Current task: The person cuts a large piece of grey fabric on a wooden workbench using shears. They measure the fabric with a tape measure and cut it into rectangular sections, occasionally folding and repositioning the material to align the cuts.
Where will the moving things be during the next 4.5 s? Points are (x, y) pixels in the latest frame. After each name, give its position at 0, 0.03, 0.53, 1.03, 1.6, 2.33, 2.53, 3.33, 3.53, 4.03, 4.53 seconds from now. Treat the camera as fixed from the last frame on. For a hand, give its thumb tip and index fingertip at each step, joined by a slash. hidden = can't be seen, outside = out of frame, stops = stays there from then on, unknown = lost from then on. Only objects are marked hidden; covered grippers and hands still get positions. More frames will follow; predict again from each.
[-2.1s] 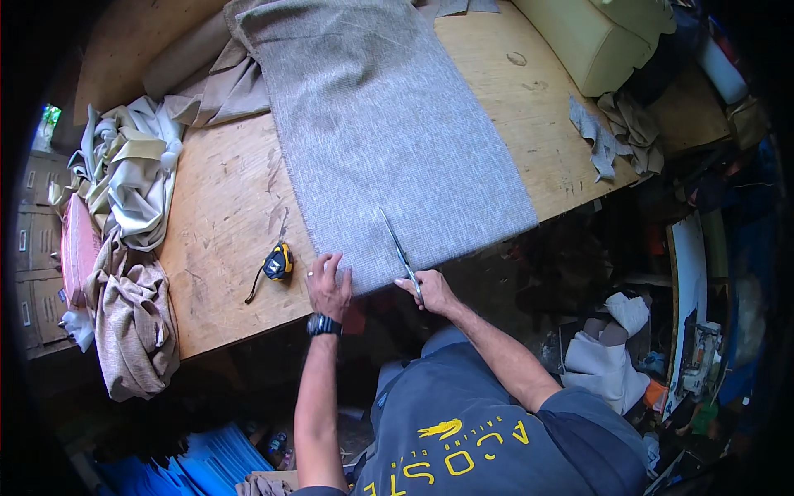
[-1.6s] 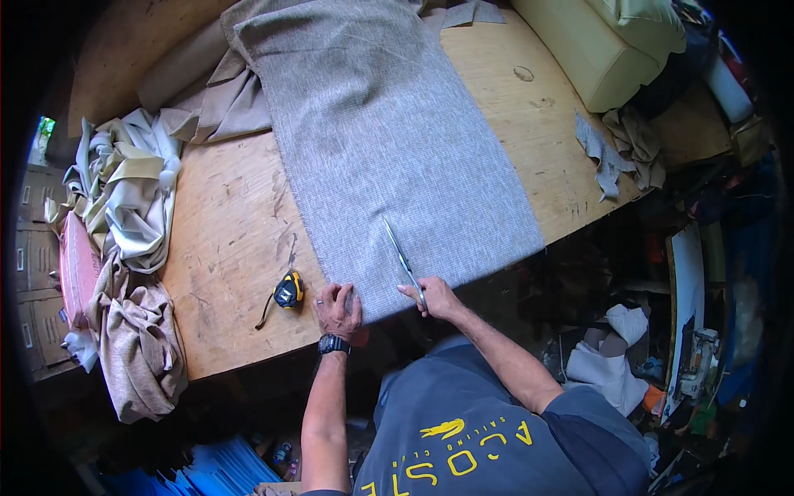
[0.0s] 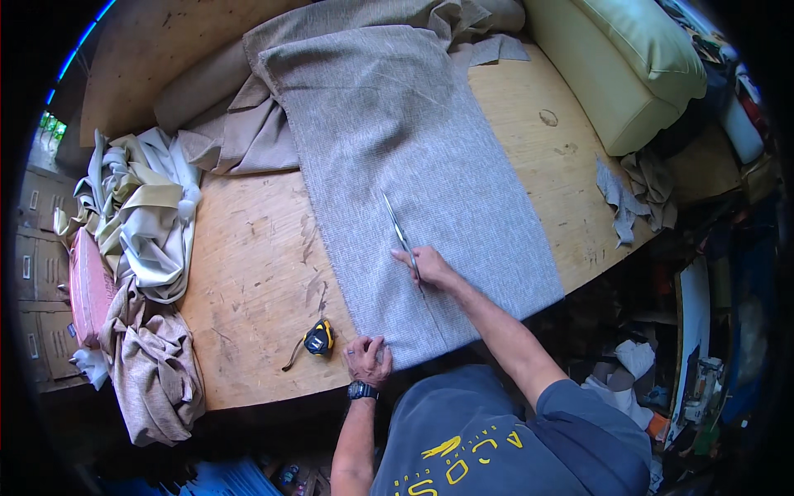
large metal shears: (403, 241) (401, 239) (413, 251) (512, 387) (530, 395) (511, 356) (516, 360) (507, 336) (509, 336) (499, 318) (494, 333)
large grey fabric: (409, 205) (408, 206) (425, 224) (426, 223) (459, 256) (499, 277) (497, 274) (488, 255) (484, 254) (481, 250) (439, 238)
left hand: (386, 350)/(380, 339) (386, 350)/(380, 340) (382, 344)/(375, 334) (455, 355)/(447, 345) (478, 395)/(475, 388) (474, 416)/(466, 408) (474, 417)/(466, 409) (475, 417)/(467, 408) (474, 418)/(466, 409) (472, 419)/(464, 414) (446, 425)/(440, 420)
right hand: (393, 252)/(410, 270) (391, 249)/(409, 268) (408, 276)/(427, 289) (507, 418)/(516, 418) (527, 419)/(536, 422) (511, 382)/(513, 379) (514, 384)/(519, 384) (505, 359)/(511, 362) (505, 358)/(510, 363) (493, 336)/(503, 345) (491, 355)/(501, 360)

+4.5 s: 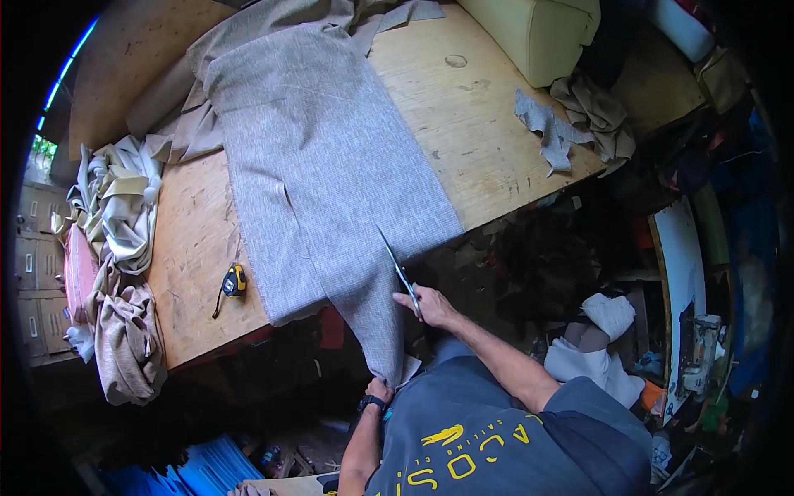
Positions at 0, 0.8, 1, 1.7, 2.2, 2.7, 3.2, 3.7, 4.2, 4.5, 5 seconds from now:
large metal shears: (402, 274) (395, 254) (389, 243) (407, 281) (404, 271) (414, 289) (354, 320) (335, 287) (324, 266) (317, 250) (307, 221)
large grey fabric: (329, 180) (332, 178) (331, 176) (336, 187) (339, 189) (328, 197) (318, 201) (309, 199) (311, 191) (309, 186) (312, 184)
left hand: (388, 388)/(384, 384) (355, 300)/(351, 306) (355, 303)/(354, 308) (379, 351)/(373, 356) (386, 361)/(380, 366) (340, 346)/(323, 342) (306, 325)/(308, 322) (303, 332)/(307, 330) (305, 336)/(310, 333) (306, 339)/(311, 337) (310, 342)/(315, 340)
right hand: (398, 297)/(416, 306) (387, 275)/(405, 288) (381, 263)/(401, 276) (401, 300)/(420, 316) (396, 290)/(413, 305) (411, 317)/(430, 327) (352, 334)/(371, 350) (327, 304)/(347, 317) (315, 279)/(337, 299) (308, 265)/(329, 283) (298, 236)/(316, 252)

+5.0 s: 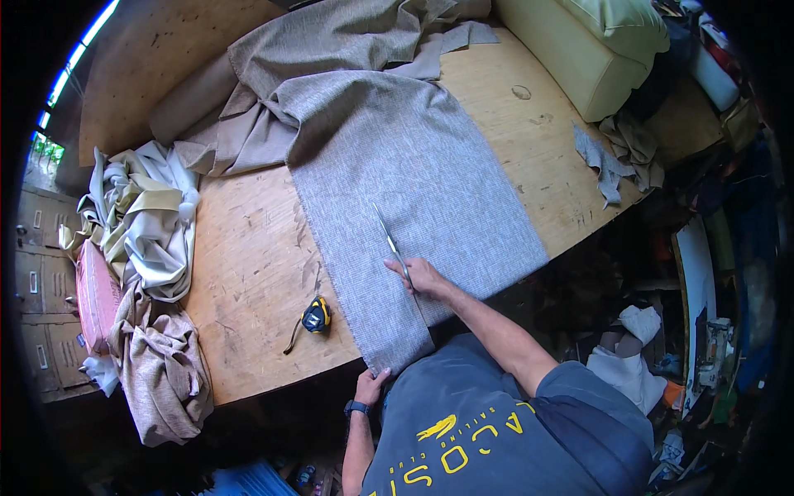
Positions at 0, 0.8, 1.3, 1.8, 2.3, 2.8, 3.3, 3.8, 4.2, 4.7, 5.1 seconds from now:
large metal shears: (396, 252) (452, 258) (512, 316) (492, 295) (482, 281) (475, 256) (475, 261) (474, 267) (468, 258) (463, 247) (526, 216)
left hand: (388, 370)/(389, 367) (377, 356)/(376, 355) (440, 337)/(430, 334) (450, 343)/(446, 340) (449, 348)/(443, 344) (450, 349)/(444, 345) (446, 356)/(440, 353) (440, 340)/(433, 340) (444, 346)/(439, 348) (441, 354)/(432, 351) (344, 320)/(313, 317)
right hand: (387, 267)/(406, 283) (452, 283)/(467, 293) (516, 337)/(525, 348) (490, 314)/(500, 325) (480, 301)/(493, 313) (471, 276)/(484, 290) (473, 282)/(490, 295) (473, 289)/(489, 301) (465, 277)/(480, 290) (462, 264)/(478, 276) (531, 246)/(538, 237)

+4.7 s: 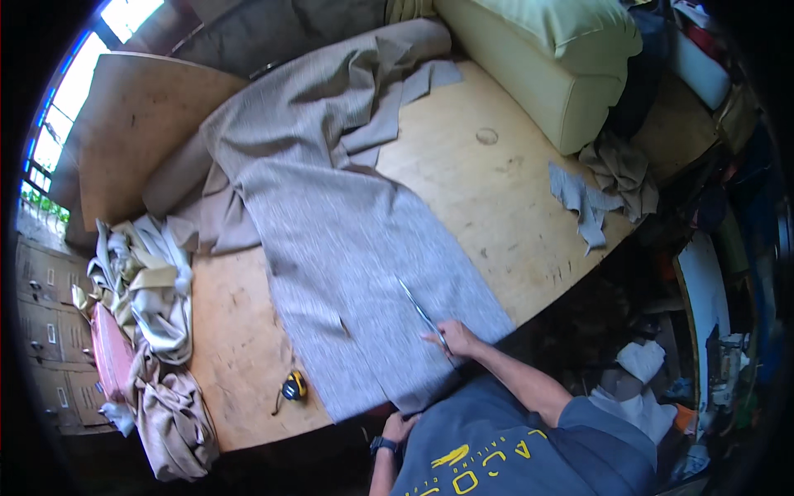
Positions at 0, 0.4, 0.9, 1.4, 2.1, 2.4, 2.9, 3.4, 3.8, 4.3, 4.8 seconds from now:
large metal shears: (427, 319) (495, 278) (483, 271) (501, 311) (514, 360) (490, 378) (429, 428) (395, 431) (386, 421) (387, 418) (378, 404)
large grey fabric: (370, 275) (366, 282) (376, 284) (365, 271) (362, 283) (357, 290) (358, 299) (339, 343) (336, 341) (335, 336) (335, 325)
black and yellow tape measure: (294, 387) (290, 386) (252, 373) stops
left hand: (417, 416)/(411, 411) (321, 387)/(293, 386) (301, 367)/(280, 361) (328, 412)/(323, 414) (342, 425)/(332, 422) (376, 417)/(371, 417) (387, 411)/(384, 410) (382, 454)/(376, 456) (381, 454)/(376, 455) (379, 454)/(377, 450) (376, 447)/(373, 442)
right hand: (425, 338)/(445, 346) (502, 309)/(510, 298) (496, 296)/(501, 286) (515, 333)/(519, 322) (513, 386)/(522, 383) (482, 406)/(502, 403) (432, 459)/(453, 447) (396, 453)/(411, 451) (384, 443)/(401, 446) (383, 439)/(401, 444) (372, 423)/(392, 429)

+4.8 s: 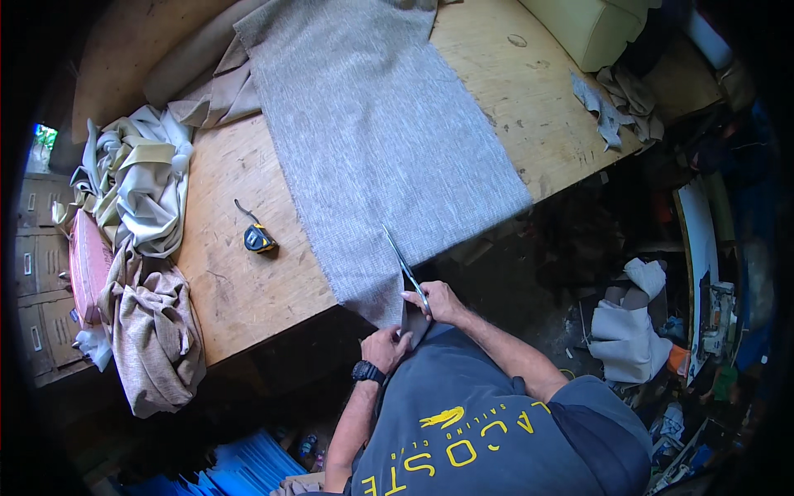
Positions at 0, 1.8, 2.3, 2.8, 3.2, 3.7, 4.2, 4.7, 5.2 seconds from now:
large metal shears: (408, 272) (368, 187) (359, 166) (349, 145) (341, 127) (327, 108) (322, 101) (327, 106) (476, 229)
large grey fabric: (382, 155) (358, 113) (357, 101) (352, 95) (349, 91) (343, 91) (374, 79) (359, 88) (374, 137)
left hand: (402, 330)/(397, 326) (350, 284)/(338, 270) (351, 286)/(340, 272) unknown
right hand: (402, 294)/(421, 306) (360, 205)/(381, 222) (352, 182)/(372, 200) (341, 161)/(361, 178) (333, 141)/(351, 159) (321, 118)/(339, 136) (311, 111)/(331, 132) (314, 116)/(335, 129) (473, 256)/(490, 266)

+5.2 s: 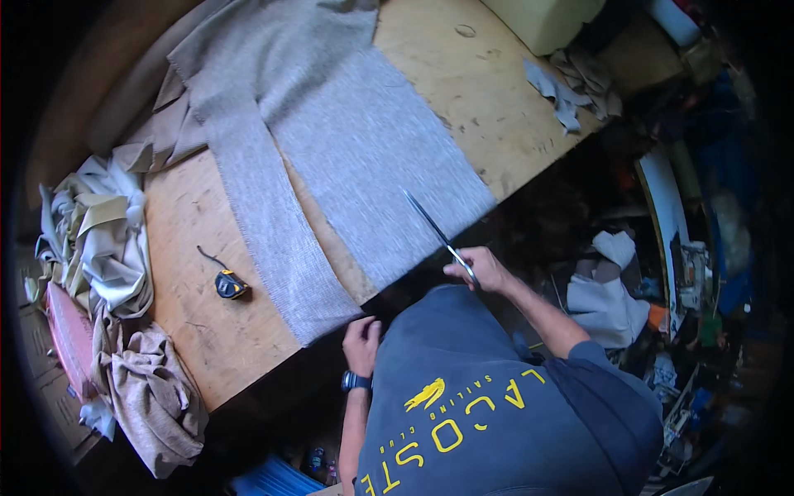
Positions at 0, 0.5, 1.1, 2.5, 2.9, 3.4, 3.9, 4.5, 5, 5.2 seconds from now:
large metal shears: (444, 242) (483, 297) (450, 285) (416, 230) (402, 208) (391, 189) (379, 169) (360, 135) (350, 118) (347, 112)
large grey fabric: (329, 161) (351, 158) (357, 166) (345, 142) (334, 136) (330, 123) (325, 110) (319, 102) (311, 94) (309, 94)
left hand: (373, 325)/(363, 317) (402, 306)/(403, 302) (402, 325)/(400, 311) (393, 320)/(383, 322) (380, 255)/(374, 241) (381, 258)/(375, 246) (383, 238)/(378, 224) (385, 219)/(378, 204) stops
right hand: (444, 269)/(462, 275) (484, 323)/(495, 330) (458, 307)/(462, 311) (417, 254)/(436, 263) (401, 230)/(421, 242) (388, 207)/(407, 221) (374, 186)/(393, 201) (357, 153)/(376, 165) (346, 134)/(365, 148) (341, 126)/(361, 140)

